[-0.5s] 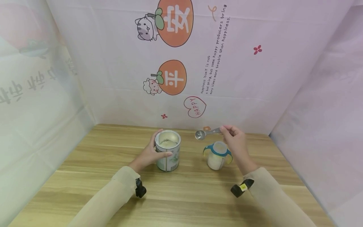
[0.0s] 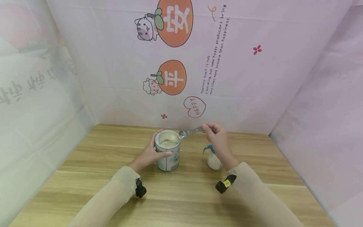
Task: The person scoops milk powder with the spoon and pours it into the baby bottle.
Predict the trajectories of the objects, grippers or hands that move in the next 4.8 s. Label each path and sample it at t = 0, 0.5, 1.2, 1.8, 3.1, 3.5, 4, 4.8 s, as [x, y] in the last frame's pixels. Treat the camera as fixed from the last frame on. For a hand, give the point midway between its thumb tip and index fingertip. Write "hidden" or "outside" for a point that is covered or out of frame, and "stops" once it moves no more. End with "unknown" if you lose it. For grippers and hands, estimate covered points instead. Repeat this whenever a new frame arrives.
metal spoon: [192, 131] [182, 132] [173, 135] [170, 140] stops
right hand: [207, 126] [196, 127] [183, 128] [175, 134] [173, 136] [174, 135] [175, 134] [180, 135]

